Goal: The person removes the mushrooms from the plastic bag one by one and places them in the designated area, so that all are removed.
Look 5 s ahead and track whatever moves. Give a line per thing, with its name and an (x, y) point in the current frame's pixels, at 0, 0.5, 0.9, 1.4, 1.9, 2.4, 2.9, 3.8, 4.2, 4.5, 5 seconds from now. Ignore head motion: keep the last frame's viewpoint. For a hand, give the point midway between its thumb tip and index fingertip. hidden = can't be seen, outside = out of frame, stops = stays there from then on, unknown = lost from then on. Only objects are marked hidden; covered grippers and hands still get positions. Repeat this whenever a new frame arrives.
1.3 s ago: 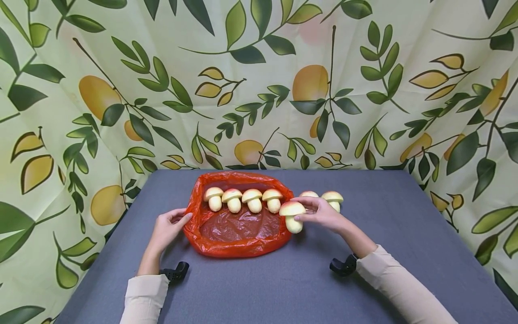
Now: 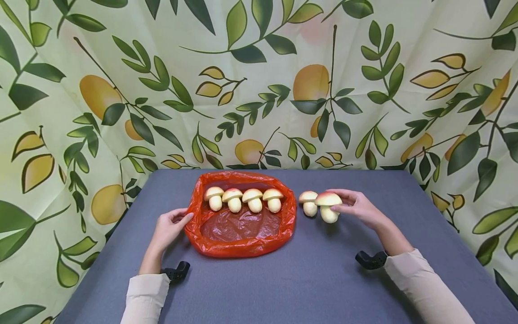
cream toy mushroom with reddish cap: (329, 206) (343, 201) (352, 199) (356, 200) (359, 201) (358, 202) stops
right hand: (332, 201) (346, 196) (355, 194) (360, 195) (363, 197) (362, 199) (360, 198) (360, 197) (364, 193) (366, 190) (360, 187)

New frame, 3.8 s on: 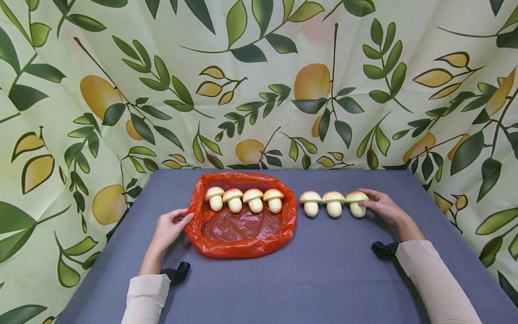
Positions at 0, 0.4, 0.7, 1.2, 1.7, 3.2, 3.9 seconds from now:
right hand: (362, 198) (366, 194) (368, 190) (361, 187) (349, 187) (312, 204) (294, 210)

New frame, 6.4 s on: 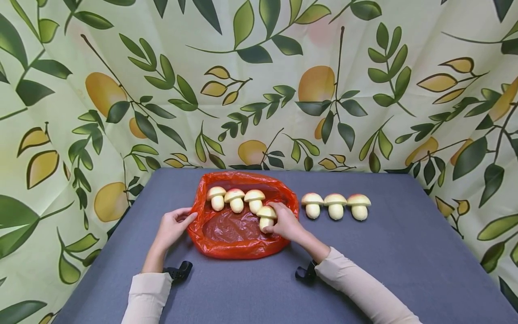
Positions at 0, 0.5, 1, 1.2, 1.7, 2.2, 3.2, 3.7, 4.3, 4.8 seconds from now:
cream toy mushroom with reddish cap: (266, 218) (266, 217) (266, 219) (266, 219) (267, 218) (266, 218) (278, 219) (288, 223) (306, 226) (314, 232)
right hand: (267, 218) (268, 220) (266, 214) (266, 214) (267, 214) (267, 213) (281, 213) (290, 218) (311, 221) (319, 227)

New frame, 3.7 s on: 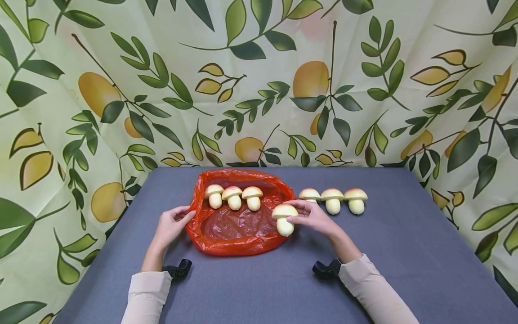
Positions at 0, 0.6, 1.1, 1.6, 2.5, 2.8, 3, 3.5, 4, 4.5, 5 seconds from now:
cream toy mushroom with reddish cap: (285, 219) (303, 221) (311, 226) stops
right hand: (287, 214) (307, 217) (316, 222) (315, 222) (320, 221) (321, 220) (321, 219) (320, 220) (327, 210) (321, 201) (304, 201)

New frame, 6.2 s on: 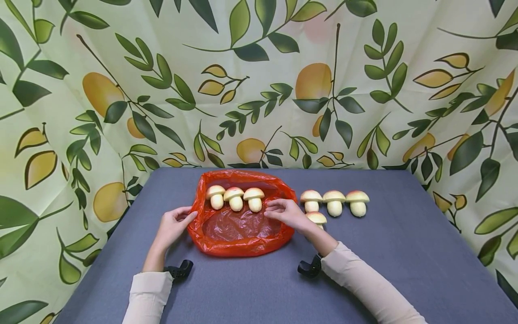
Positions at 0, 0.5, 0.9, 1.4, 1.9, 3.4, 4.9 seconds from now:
right hand: (268, 211) (263, 208) (262, 206) (261, 204) (257, 205) (257, 209) (261, 209)

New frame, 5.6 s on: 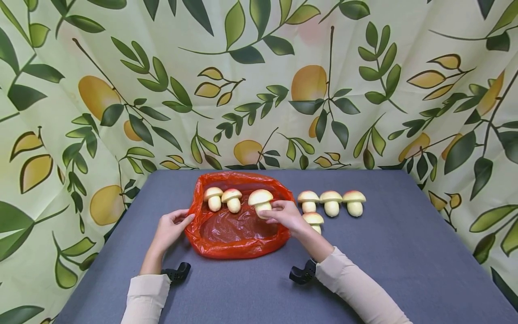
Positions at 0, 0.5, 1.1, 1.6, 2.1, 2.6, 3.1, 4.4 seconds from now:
cream toy mushroom with reddish cap: (261, 202) (269, 204) (279, 204) (292, 201) (304, 200) (316, 201) (325, 205) (338, 219)
right hand: (267, 210) (274, 213) (283, 213) (295, 210) (309, 207) (319, 210) (331, 213) (341, 229)

